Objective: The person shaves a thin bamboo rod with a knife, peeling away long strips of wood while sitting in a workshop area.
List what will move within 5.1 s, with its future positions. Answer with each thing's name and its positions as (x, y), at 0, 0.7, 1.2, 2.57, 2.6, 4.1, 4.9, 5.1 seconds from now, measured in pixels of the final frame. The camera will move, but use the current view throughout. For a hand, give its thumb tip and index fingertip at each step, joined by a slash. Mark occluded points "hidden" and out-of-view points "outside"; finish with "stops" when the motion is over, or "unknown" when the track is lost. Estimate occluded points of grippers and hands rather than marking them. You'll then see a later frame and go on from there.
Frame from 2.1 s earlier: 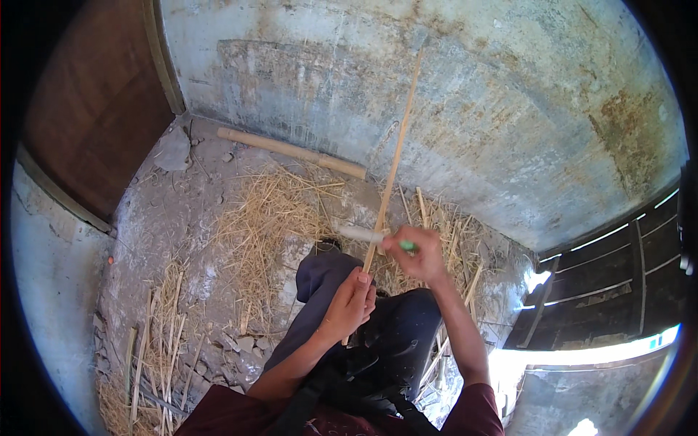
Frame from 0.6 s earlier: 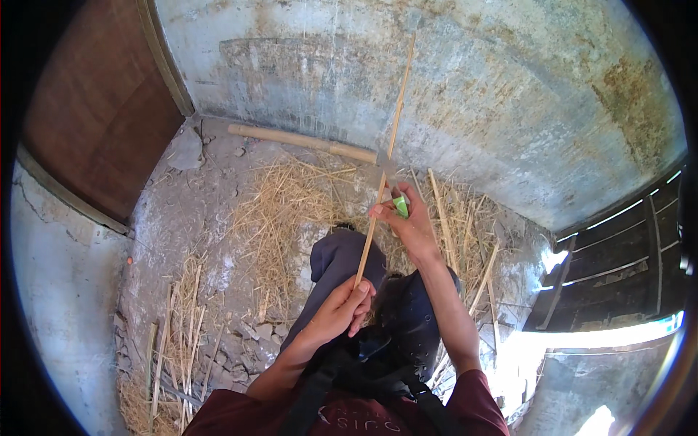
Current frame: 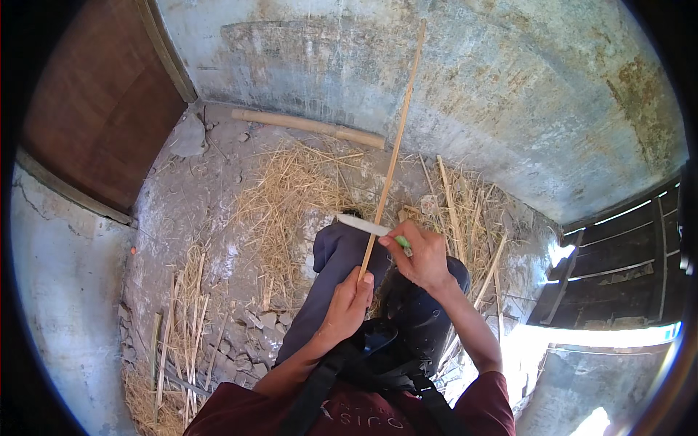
thin bamboo strip: (393, 163) (394, 161) (392, 161) (391, 157) (391, 157) (393, 149) (397, 163) (399, 162)
green-handled knife: (382, 231) (386, 216) (392, 208) (389, 201) (383, 209) (411, 163) (386, 245) (387, 243)
right hand: (388, 236)/(399, 233) (385, 226)/(399, 227) (392, 219)/(405, 221) (390, 210)/(401, 211) (387, 218)/(398, 218) (411, 171)/(418, 175) (405, 250)/(400, 239) (401, 249)/(398, 237)

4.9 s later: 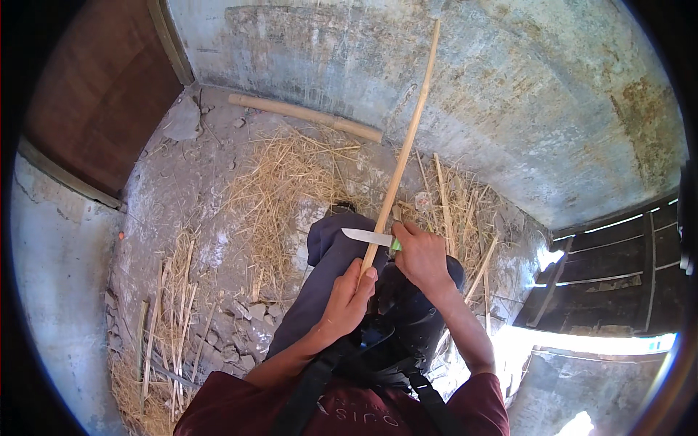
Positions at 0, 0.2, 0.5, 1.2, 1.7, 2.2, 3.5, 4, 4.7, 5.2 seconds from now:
thin bamboo strip: (404, 159) (405, 159) (405, 148) (403, 150) stops
green-handled knife: (386, 241) (387, 240) (386, 226) (398, 194) (401, 170) (421, 134) (370, 237) (369, 234) (388, 203) (383, 233)
left hand: (371, 269)/(372, 282) (371, 266)/(372, 282) (368, 265)/(371, 282) (361, 260)/(366, 279) unknown
right hand: (404, 247)/(400, 236) (400, 246)/(398, 234) (398, 235)/(396, 223) (408, 203)/(402, 189) (411, 180)/(407, 172) (418, 142)/(418, 144) (378, 250)/(386, 243) (379, 243)/(385, 239) (395, 209)/(401, 208) (391, 238)/(398, 235)

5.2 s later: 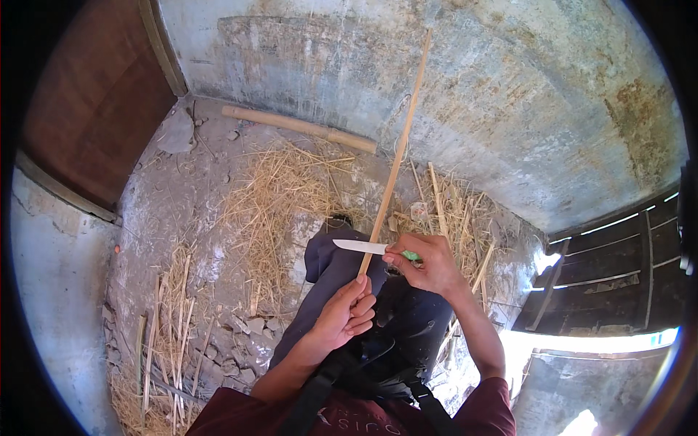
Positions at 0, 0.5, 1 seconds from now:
green-handled knife: (381, 250) (377, 238) (379, 222)
right hand: (389, 254)/(396, 252) (391, 242)/(397, 240) (391, 226)/(397, 224)

